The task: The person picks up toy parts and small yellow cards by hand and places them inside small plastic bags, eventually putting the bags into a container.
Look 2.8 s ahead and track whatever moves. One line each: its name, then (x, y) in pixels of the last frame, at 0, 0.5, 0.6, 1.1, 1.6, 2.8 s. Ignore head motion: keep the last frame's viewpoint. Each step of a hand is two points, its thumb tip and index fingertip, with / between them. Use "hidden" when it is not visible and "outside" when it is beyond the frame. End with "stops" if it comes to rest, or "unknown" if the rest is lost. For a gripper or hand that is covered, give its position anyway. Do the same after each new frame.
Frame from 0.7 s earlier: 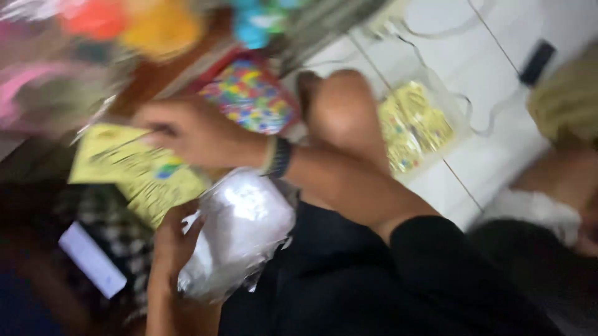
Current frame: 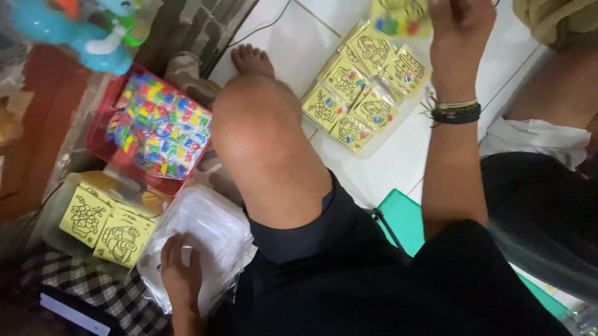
bagged yellow card with colorful toy parts: (402, 15) (331, 116) (328, 117) hidden hidden hidden
small empty clear plastic bag: hidden hidden hidden hidden (139, 309) (68, 307)
left hand: (196, 252)/(185, 235) (196, 247)/(186, 235) (197, 251)/(189, 240) (199, 255)/(195, 254) (128, 315)/(133, 308) (86, 311)/(83, 303)
right hand: (429, 2)/(439, 12) (339, 110)/(342, 112) (336, 113)/(336, 110) (350, 103)/(348, 95) (86, 270)/(14, 245) (35, 296)/(25, 293)

